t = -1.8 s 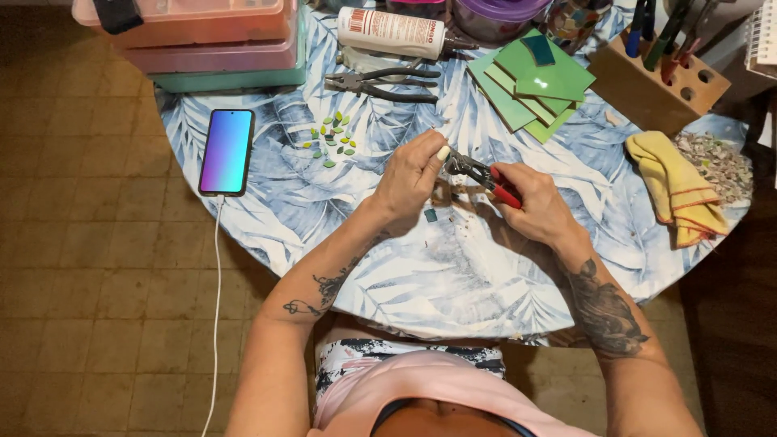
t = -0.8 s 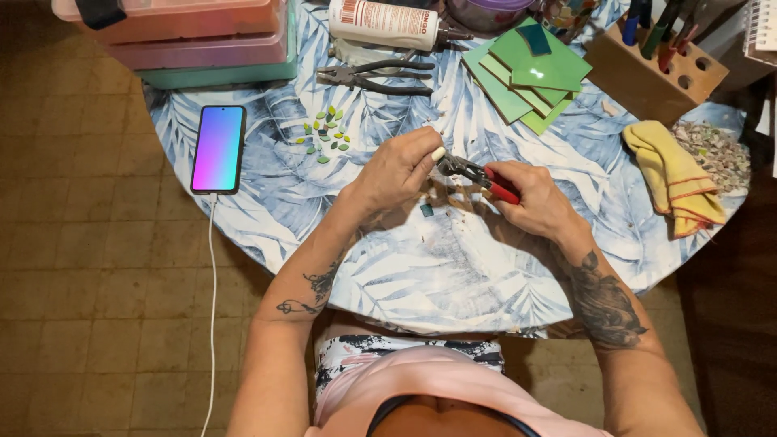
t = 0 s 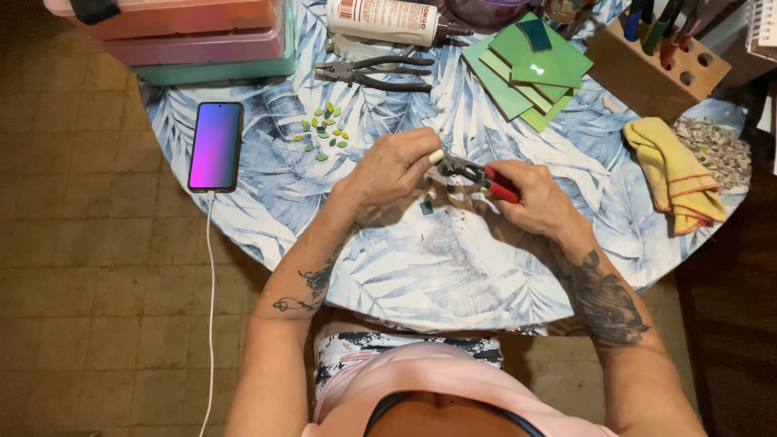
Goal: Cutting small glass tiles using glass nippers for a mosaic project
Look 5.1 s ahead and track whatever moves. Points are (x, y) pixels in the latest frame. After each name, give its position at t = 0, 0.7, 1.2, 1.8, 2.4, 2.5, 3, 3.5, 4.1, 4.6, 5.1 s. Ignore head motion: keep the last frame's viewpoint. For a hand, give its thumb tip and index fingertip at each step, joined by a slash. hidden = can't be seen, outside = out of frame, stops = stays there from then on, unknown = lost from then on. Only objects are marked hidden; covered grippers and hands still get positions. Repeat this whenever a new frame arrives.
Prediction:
small dark green glass piece: (442, 155) (448, 144) (447, 148) (448, 144) (449, 144) (450, 145) (450, 148) (445, 140) stops
right hand: (488, 198)/(483, 170) (497, 193)/(489, 160) (497, 196)/(489, 165) (501, 194)/(493, 163) (502, 195)/(493, 162) (501, 196)/(492, 162) (507, 195)/(497, 174) (497, 196)/(488, 162) (494, 197)/(487, 162) (501, 197)/(493, 176) (494, 194)/(485, 161)

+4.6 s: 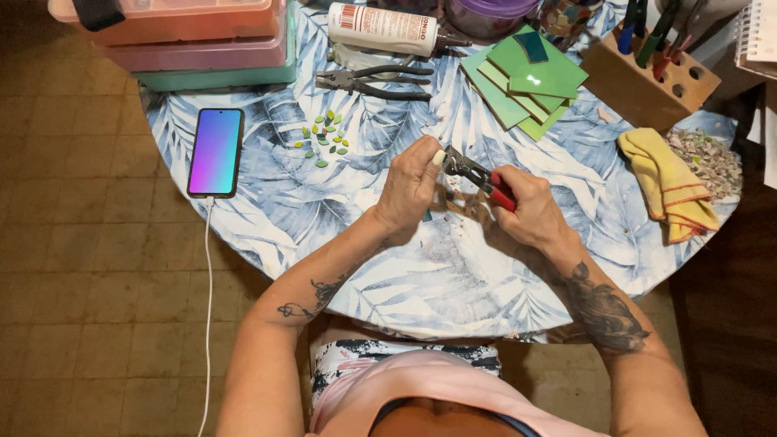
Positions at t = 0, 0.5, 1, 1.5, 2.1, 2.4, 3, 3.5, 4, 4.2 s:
red-handled glass nippers: (480, 177) (480, 177) (482, 174) (517, 157) (504, 160) (481, 169) (472, 179) stops
small dark green glass piece: (444, 152) (444, 151) (445, 152) (468, 176) (466, 174) (455, 168) (435, 159) (426, 158) (432, 164) (434, 162)
left hand: (434, 152)/(435, 172) (435, 152)/(433, 170) (440, 151)/(438, 170) (461, 174)/(460, 186) (461, 162)/(463, 185) (424, 143)/(436, 149) (428, 152)/(443, 148) (419, 146)/(431, 154) (427, 156)/(437, 156) (427, 151)/(439, 153)
right hand: (499, 206)/(491, 185) (493, 203)/(484, 170) (498, 202)/(488, 183) (474, 187)/(486, 162) (472, 189)/(478, 167) (494, 199)/(484, 169) (485, 206)/(473, 172) stops

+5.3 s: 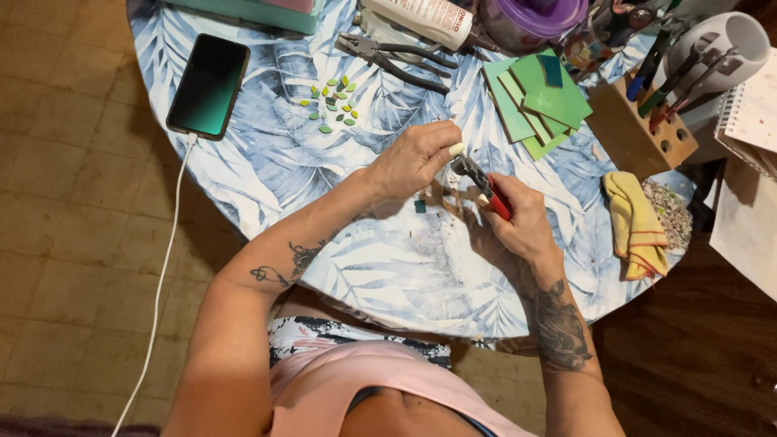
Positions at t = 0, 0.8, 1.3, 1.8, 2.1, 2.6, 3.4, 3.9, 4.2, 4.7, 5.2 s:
red-handled glass nippers: (482, 185) (505, 166) (504, 166) (532, 162) (530, 161) (520, 179) (512, 167) (488, 173) (486, 174) (485, 177) (487, 180)
small dark green glass piece: (460, 155) (463, 153) (464, 152) (481, 162) (491, 170) hidden hidden hidden (467, 145) (468, 150) (468, 153)
left hand: (457, 146)/(466, 152) (460, 144)/(457, 158) (463, 138)/(459, 163) (460, 137)/(475, 171) (473, 148)/(492, 182) (487, 189)/(477, 205) (460, 135)/(463, 147) (457, 131)/(448, 149) (463, 138)/(451, 154) stops
right hand: (486, 210)/(484, 178) (501, 197)/(499, 180) (499, 198)/(498, 179) (485, 180)/(508, 159) (487, 173)/(509, 162) (479, 198)/(489, 178) (495, 187)/(502, 169) (492, 206)/(493, 173) stops

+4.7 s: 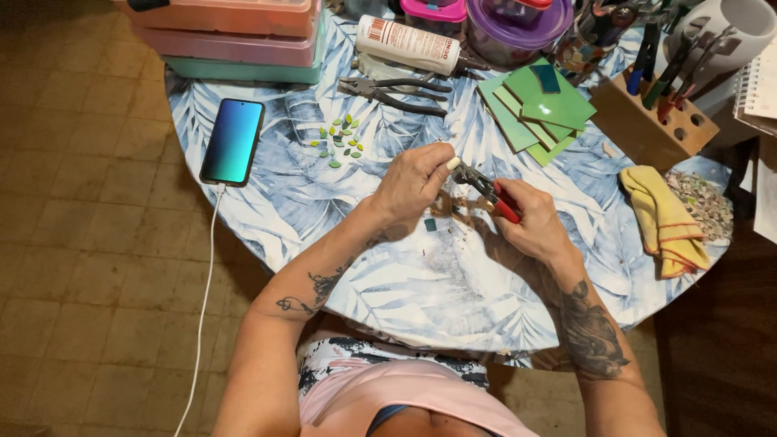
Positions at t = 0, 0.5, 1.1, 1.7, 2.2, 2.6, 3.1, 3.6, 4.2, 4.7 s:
red-handled glass nippers: (486, 189) (488, 192) (491, 195) (517, 173) (513, 175) (512, 176) (531, 181) (525, 186) (501, 184) (490, 190)
small dark green glass piece: (458, 166) (458, 169) (459, 173) (456, 152) (452, 152) (459, 156) (496, 190) (497, 192) (465, 163) (465, 162)
left hand: (453, 160)/(447, 172) (453, 161)/(448, 174) (455, 162)/(447, 181) (453, 146)/(459, 161) (449, 146)/(453, 156) (456, 145)/(458, 162) (487, 182)/(482, 199) (493, 184)/(490, 206) (457, 156)/(455, 176) (460, 161)/(454, 174)
right hand: (496, 220)/(492, 185) (497, 219)/(493, 186) (508, 221)/(498, 201) (512, 205)/(514, 179) (512, 204)/(514, 181) (511, 207)/(513, 183) (498, 201)/(505, 181) (502, 203)/(511, 182) (509, 211)/(507, 185) (501, 219)/(498, 189)

